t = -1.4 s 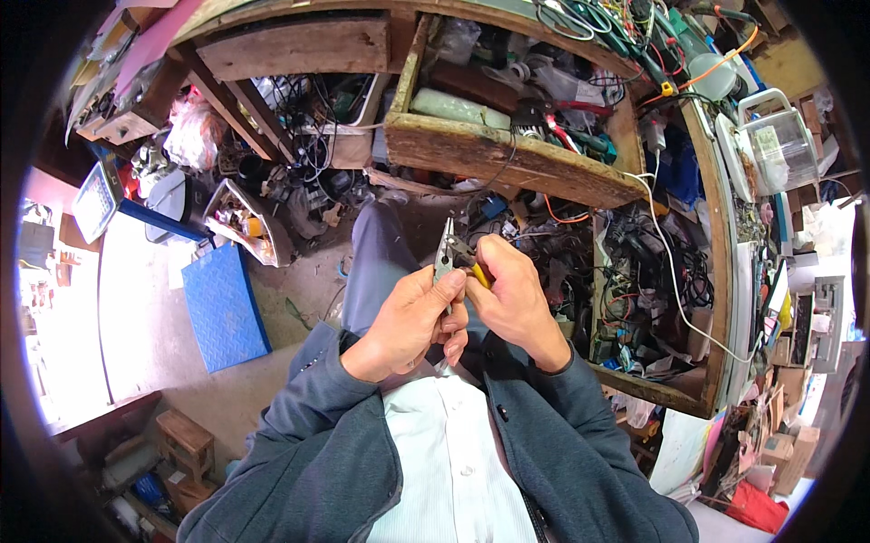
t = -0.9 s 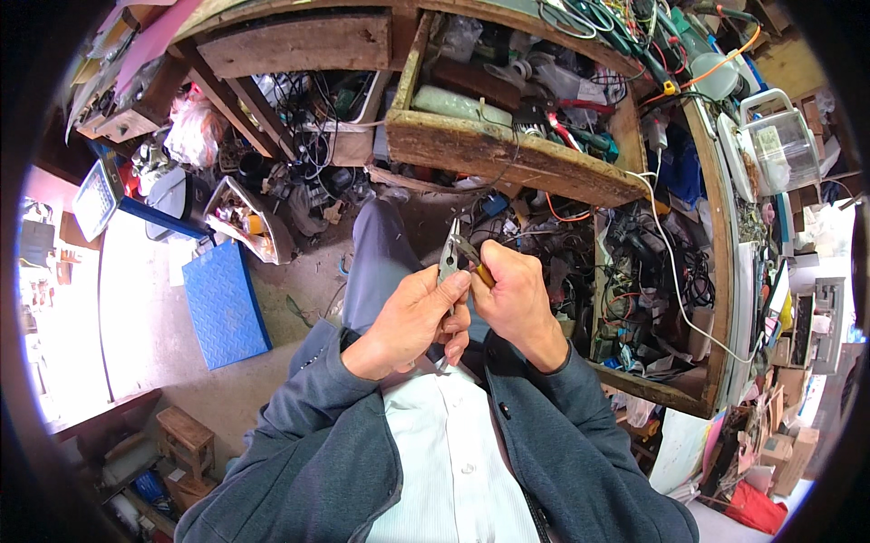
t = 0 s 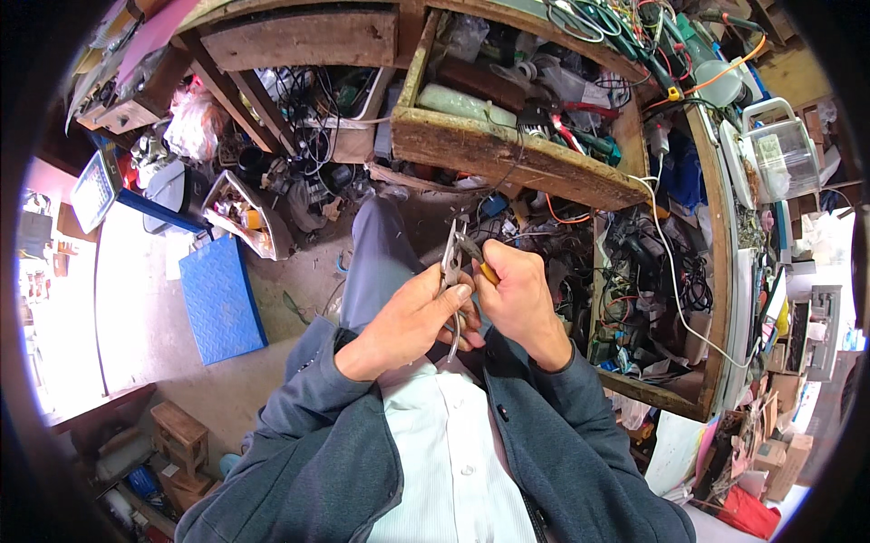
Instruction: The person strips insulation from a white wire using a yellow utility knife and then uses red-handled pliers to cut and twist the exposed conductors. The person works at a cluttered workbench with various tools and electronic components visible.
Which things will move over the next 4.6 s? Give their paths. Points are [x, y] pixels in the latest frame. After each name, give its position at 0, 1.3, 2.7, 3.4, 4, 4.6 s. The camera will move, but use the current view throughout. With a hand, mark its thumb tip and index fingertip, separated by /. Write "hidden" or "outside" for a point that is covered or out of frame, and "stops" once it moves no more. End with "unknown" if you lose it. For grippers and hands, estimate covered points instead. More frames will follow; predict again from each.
gray metal needle-nose pliers: [450, 265] [456, 273] [463, 279] [461, 299] [458, 292] [451, 299]
yellow-handled cutting pliers: [481, 263] [483, 270] [489, 270] [491, 287] [485, 282] [476, 294]
left hand: [466, 283]/[470, 291] [471, 292]/[466, 305] [477, 299]/[471, 312] [472, 312]/[454, 344] [470, 306]/[464, 330] [465, 307]/[459, 333]
right hand: [475, 264]/[495, 270] [473, 270]/[493, 281] [479, 271]/[494, 277] [468, 292]/[477, 300] [470, 284]/[483, 294] [466, 299]/[480, 300]

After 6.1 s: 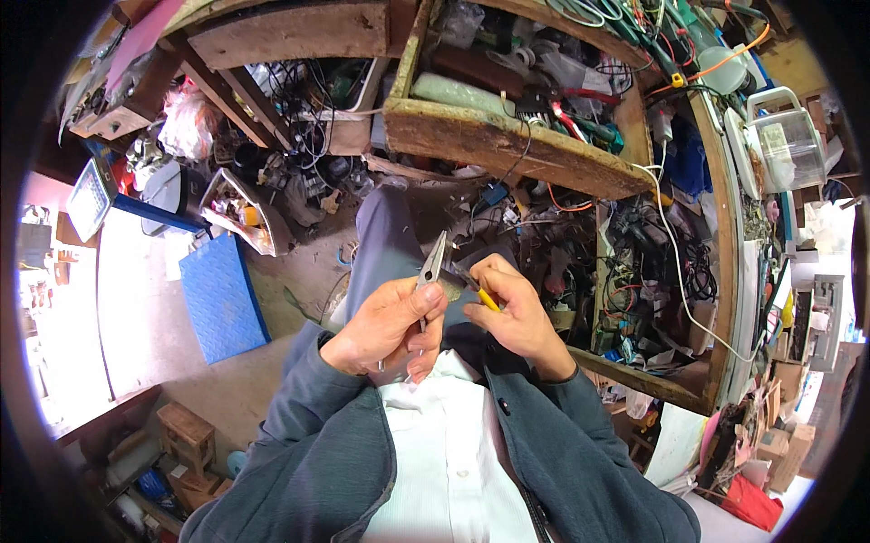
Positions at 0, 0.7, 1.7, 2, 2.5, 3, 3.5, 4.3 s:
gray metal needle-nose pliers: [430, 273] [442, 275] [444, 168] [411, 135] [406, 141] [378, 129] [427, 191] [423, 194]
yellow-handled cutting pliers: [480, 292] [534, 192] [577, 132] [538, 136] [501, 160] [513, 139] [507, 139] [503, 158]
short thin wire piece: hidden [505, 184] [533, 125] [496, 135] [465, 169] [453, 163] [451, 159] [444, 182]
left hand: [432, 281]/[428, 317] [448, 285]/[432, 320] [493, 219]/[486, 169] [452, 156]/[452, 162] [445, 163]/[444, 165] [390, 128]/[427, 127] [438, 218]/[433, 167] [443, 220]/[448, 185]
right hand: [467, 293]/[477, 293] [498, 193]/[505, 194] [536, 131]/[549, 136] [500, 143]/[512, 158] [485, 170]/[517, 167] [468, 155]/[505, 159] [471, 157]/[516, 168] [462, 179]/[515, 177]

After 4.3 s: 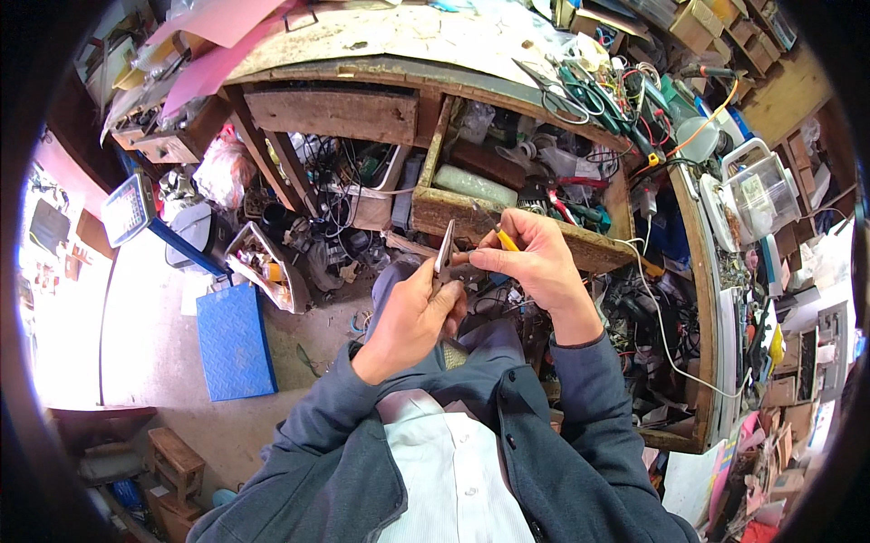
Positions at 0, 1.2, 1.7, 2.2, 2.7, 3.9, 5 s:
gray metal needle-nose pliers: [442, 266] [448, 278] [437, 275] [439, 278] [445, 289] [441, 297] [449, 310]
yellow-handled cutting pliers: [504, 239] [500, 236] [488, 276] [508, 280] [486, 270] [484, 273] [493, 284]
short thin wire piece: [459, 257] [462, 243] [461, 245] [460, 247] [460, 249] [458, 259] [470, 273]
left hand: [457, 287]/[461, 260] [465, 296]/[474, 281] [455, 290]/[466, 282] [455, 292]/[469, 288] [460, 305]/[473, 309] [455, 317]/[470, 321] [460, 331]/[475, 339]
right hand: [473, 255]/[513, 254] [472, 253]/[490, 251] [496, 289]/[505, 275] [510, 299]/[524, 284] [500, 281]/[508, 275] [499, 285]/[507, 278] [502, 283]/[513, 283]

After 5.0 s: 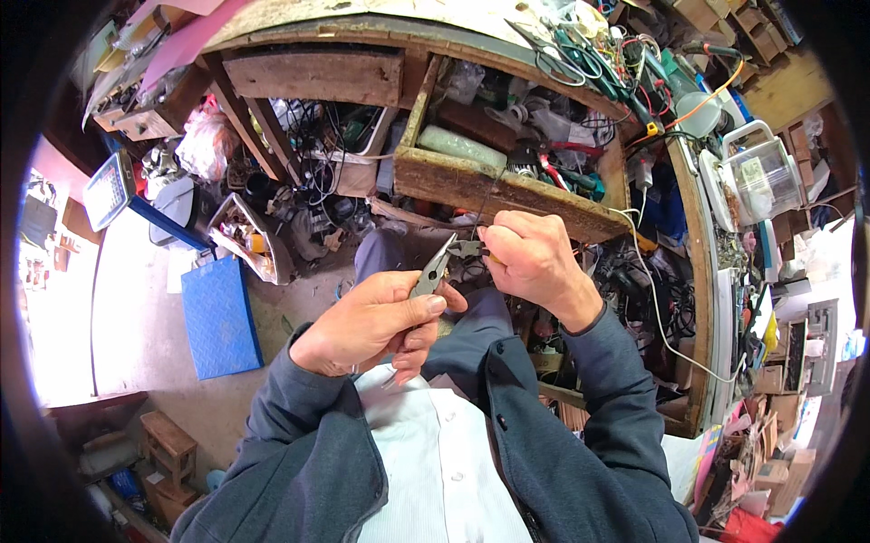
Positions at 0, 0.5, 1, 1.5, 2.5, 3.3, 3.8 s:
gray metal needle-nose pliers: [431, 277] [430, 262] [429, 250] [428, 247] [422, 261] [399, 288] [375, 265]
yellow-handled cutting pliers: [480, 250] [478, 248] [472, 240] [469, 231] [475, 238] [485, 226] [493, 218]
short thin wire piece: [454, 238] [451, 221] [446, 204] [441, 199] [438, 217] hidden hidden
left hand: [443, 300]/[459, 310] [440, 283]/[461, 293] [440, 272]/[469, 268] [444, 268]/[466, 262] [436, 281]/[459, 282] [415, 311]/[428, 313] [389, 287]/[410, 287]
right hand: [489, 249]/[501, 249] [462, 253]/[495, 255] [451, 247]/[482, 254] [442, 241]/[480, 248] [472, 255]/[494, 243] [593, 123]/[617, 141] [492, 227]/[499, 213]

